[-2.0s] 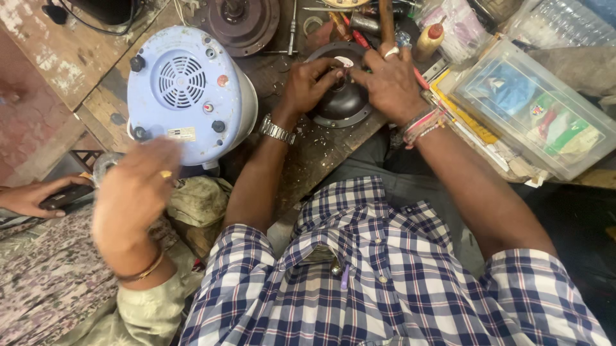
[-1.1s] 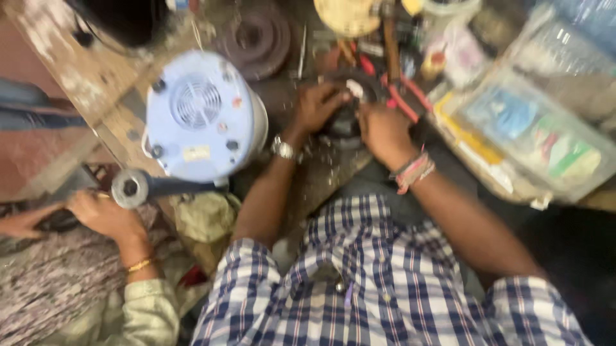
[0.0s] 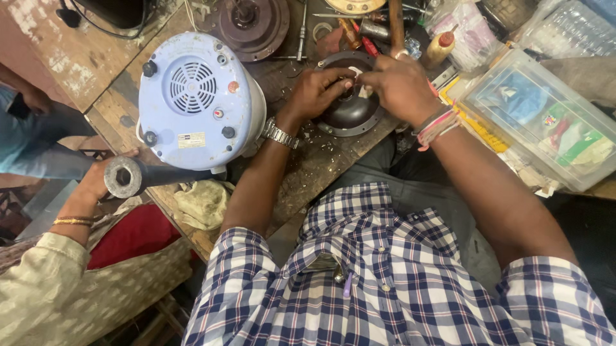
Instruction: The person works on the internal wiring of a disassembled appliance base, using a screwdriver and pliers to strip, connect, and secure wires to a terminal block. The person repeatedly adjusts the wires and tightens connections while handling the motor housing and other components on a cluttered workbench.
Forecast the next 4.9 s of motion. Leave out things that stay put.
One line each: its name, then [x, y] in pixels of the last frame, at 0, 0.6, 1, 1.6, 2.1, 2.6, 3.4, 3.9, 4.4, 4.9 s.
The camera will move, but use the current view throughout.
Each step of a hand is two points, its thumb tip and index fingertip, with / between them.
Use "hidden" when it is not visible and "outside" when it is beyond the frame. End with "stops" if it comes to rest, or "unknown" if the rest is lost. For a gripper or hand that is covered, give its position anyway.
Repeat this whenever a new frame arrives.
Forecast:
left hand: [350, 82]/[353, 71] [349, 82]/[353, 70] [348, 82]/[353, 71] [347, 85]/[349, 68] [341, 82]/[338, 71] [340, 85]/[340, 75] [343, 38]/[370, 42] [345, 36]/[375, 53] [338, 40]/[367, 44] [337, 40]/[375, 51]
right hand: [372, 85]/[365, 84] [364, 92]/[369, 92] [368, 89]/[362, 85] [362, 91]/[361, 82] [368, 96]/[353, 85] [369, 92]/[357, 89] [366, 101]/[353, 90] [368, 96]/[357, 89] [360, 105]/[354, 95] [362, 111]/[350, 97]

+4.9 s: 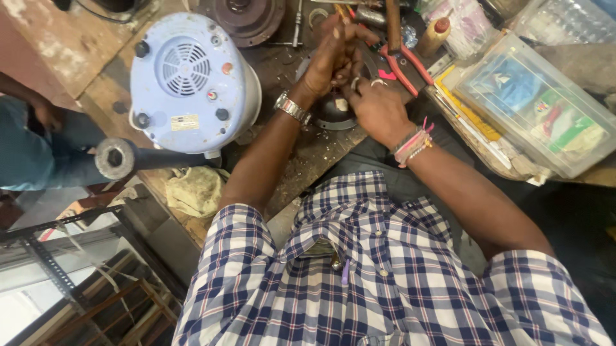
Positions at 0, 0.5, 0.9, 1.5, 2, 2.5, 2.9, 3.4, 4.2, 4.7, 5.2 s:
black round motor housing: [336, 94] [340, 85] [337, 86] [336, 85] [335, 82] [335, 78] [332, 91] [347, 110] [338, 97] stops
green-handled screwdriver: hidden hidden hidden hidden [378, 105] [383, 82] [377, 86] [400, 127] [401, 137] [401, 138] [408, 138]
light blue mixer grinder base: [191, 84] [191, 84] [191, 84] [191, 84] [191, 84] [191, 84] [191, 84] [191, 84] [191, 84] [191, 84] [168, 70]
left hand: [333, 28]/[373, 41] [310, 52]/[319, 51] [332, 93]/[328, 82] [333, 99]/[327, 91] [327, 107]/[317, 109] [298, 86]/[292, 82] [296, 96]/[303, 95] [310, 119]/[304, 104] [294, 88]/[286, 79] [197, 129]/[242, 108] [175, 118]/[211, 99]
right hand: [359, 103]/[347, 88] [358, 110]/[346, 84] [357, 113]/[345, 86] [355, 123]/[340, 102] [386, 113]/[384, 106] [372, 86]/[385, 73] [362, 86]/[366, 73] [382, 128]/[384, 110] [386, 135]/[385, 125] [382, 138]/[380, 129] [390, 135]/[389, 126]

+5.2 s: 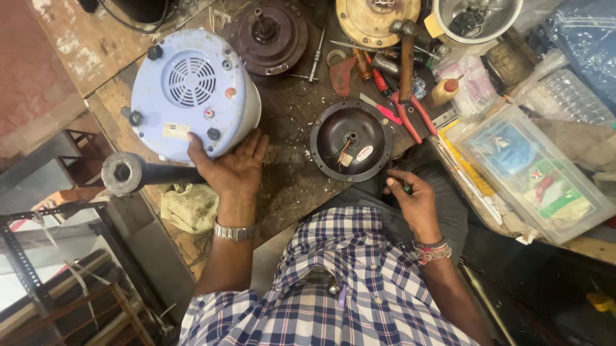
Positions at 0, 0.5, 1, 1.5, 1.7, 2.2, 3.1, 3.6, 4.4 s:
black round motor housing: [351, 140] [351, 140] [351, 140] [351, 140] [351, 140] [351, 140] [351, 140] [351, 140] [328, 129]
green-handled screwdriver: [404, 186] [404, 188] [403, 192] [403, 193] [401, 191] [395, 183] [389, 145] [353, 131] [396, 110]
light blue mixer grinder base: [193, 95] [170, 94] [168, 100] stops
brown round motor housing with shaft: [269, 37] [269, 37] [263, 39] [274, 34] [297, 44] [300, 72] stops
small metal clamp with thin wires: hidden hidden hidden hidden hidden hidden [353, 77] [337, 108] [368, 96]
left hand: [191, 141]/[225, 124] [174, 150]/[200, 137] [289, 43]/[245, 29] [295, 16]/outside [311, 32]/[283, 14] outside/[233, 1] [333, 75]/[335, 65] [325, 105]/[324, 99] [317, 123]/[292, 91]
right hand: [388, 181]/[388, 173] [387, 182]/[388, 173] [388, 185]/[388, 177] [387, 189]/[387, 181] [386, 187]/[388, 179] [383, 182]/[396, 159] [371, 144]/[383, 119] [334, 129]/[350, 103] [378, 106]/[377, 97]

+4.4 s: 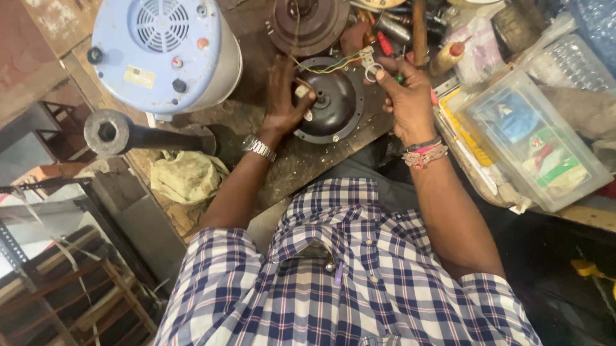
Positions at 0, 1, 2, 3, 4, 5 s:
green-handled screwdriver: [398, 78] hidden [387, 132] [353, 178] [347, 180] [426, 113]
small metal clamp with thin wires: [369, 63] [319, 103] [306, 99] [266, 128] [266, 128] [353, 109]
left hand: [314, 92]/[288, 56] [326, 111]/[313, 93] [323, 112]/[309, 80] [196, 208]/[192, 207] [256, 188]/[252, 183] [334, 115]/[328, 101]
right hand: [379, 73]/[378, 64] [339, 101]/[329, 91] [371, 133]/[371, 121] [335, 183]/[333, 175] [326, 184]/[323, 173] [402, 108]/[405, 99]

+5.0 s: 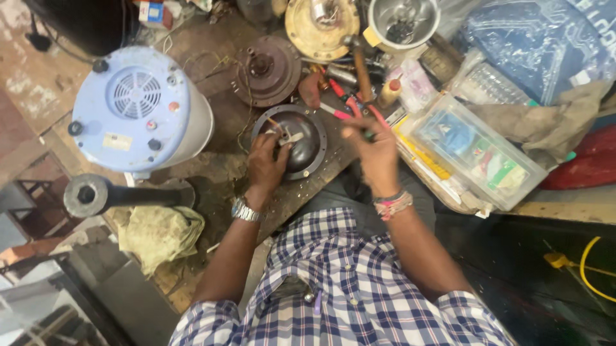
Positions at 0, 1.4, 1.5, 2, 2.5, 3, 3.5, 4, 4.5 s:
green-handled screwdriver: [367, 134] [319, 140] [316, 141] [307, 139] [306, 139] [301, 128] [313, 130] [318, 132] [313, 149]
small metal clamp with thin wires: [291, 138] [282, 135] [282, 138] [277, 138] [280, 137] [287, 127] [295, 128] [284, 123] [276, 127]
left hand: [288, 146]/[280, 134] [297, 149]/[291, 140] [292, 150]/[287, 140] [284, 147]/[276, 140] [283, 145]/[277, 136] [281, 139]/[274, 122] stops
right hand: [344, 132]/[346, 124] [302, 143]/[307, 132] [300, 147]/[310, 122] [292, 143]/[298, 132] [290, 143]/[296, 132] [294, 133]/[295, 117] [297, 134]/[310, 123] [303, 139]/[313, 123] [311, 153]/[312, 144]

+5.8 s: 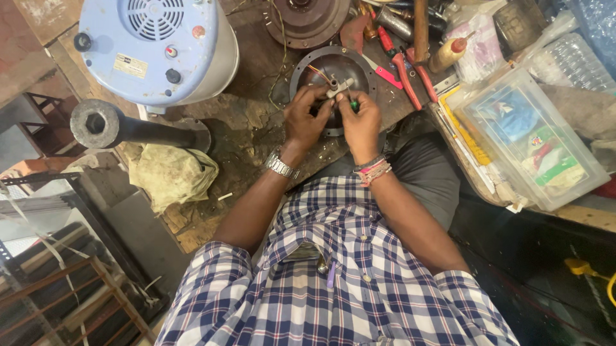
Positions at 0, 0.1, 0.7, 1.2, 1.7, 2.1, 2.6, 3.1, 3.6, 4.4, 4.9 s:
green-handled screwdriver: [353, 104] [352, 104] [352, 104] [350, 103] [348, 103] [354, 105] [349, 119] [347, 112] [346, 113] [350, 109] [354, 112]
right hand: [340, 96]/[341, 97] [340, 96]/[341, 98] [340, 95]/[340, 97] [340, 94]/[340, 101] [338, 98]/[342, 99] [348, 108]/[353, 98] [342, 125]/[347, 108] [347, 118]/[356, 107] [346, 118]/[350, 116] [353, 110]/[354, 111] [350, 116]/[364, 108]

